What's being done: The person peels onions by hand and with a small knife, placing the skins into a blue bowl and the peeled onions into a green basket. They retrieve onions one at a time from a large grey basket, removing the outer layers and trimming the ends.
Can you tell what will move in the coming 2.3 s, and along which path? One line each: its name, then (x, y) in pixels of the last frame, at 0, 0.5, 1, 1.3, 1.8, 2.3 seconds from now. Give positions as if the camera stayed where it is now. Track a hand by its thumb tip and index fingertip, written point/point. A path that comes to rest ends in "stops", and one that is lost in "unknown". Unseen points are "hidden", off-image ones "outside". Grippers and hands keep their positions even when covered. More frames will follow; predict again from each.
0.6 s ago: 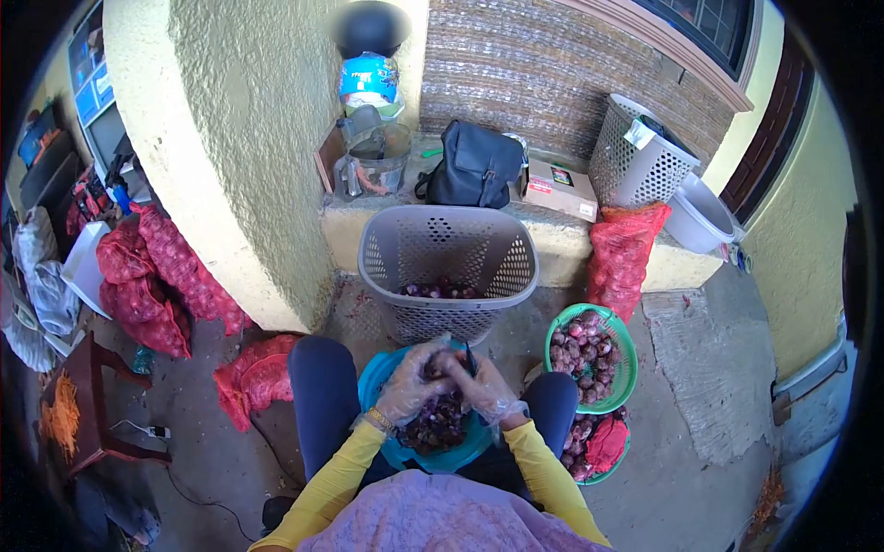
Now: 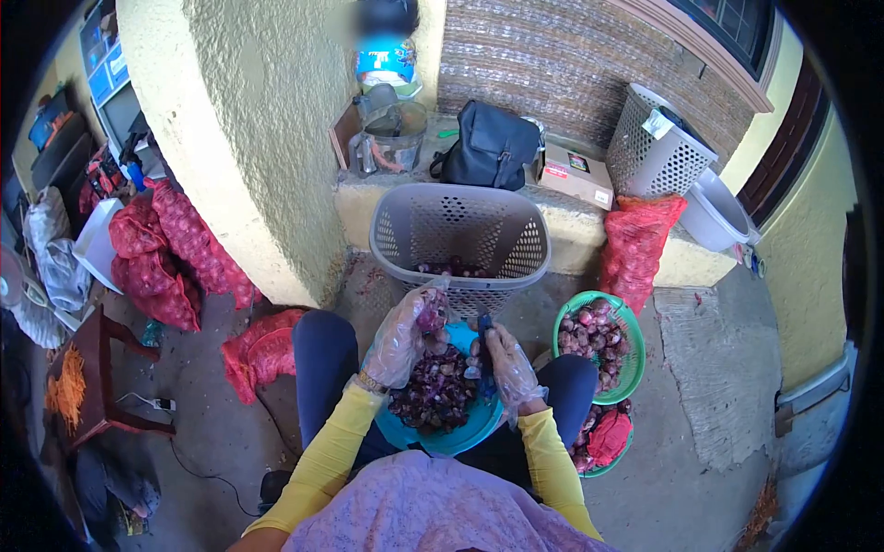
red onion: (432, 316) (438, 288) (435, 234) (435, 243) (440, 249) (442, 252)
small knife with blue handle: (485, 335) (490, 297) (474, 232) (462, 237) (463, 245) (464, 248)
left hand: (420, 297)/(443, 287) (422, 262)/(456, 265) (420, 206)/(458, 221) (418, 213)/(454, 230) (430, 223)/(457, 245) (435, 231)/(457, 240)
right hand: (487, 330)/(472, 325) (487, 310)/(482, 306) (450, 250)/(471, 247) (440, 258)/(459, 238) (440, 264)/(469, 247) (441, 266)/(470, 252)

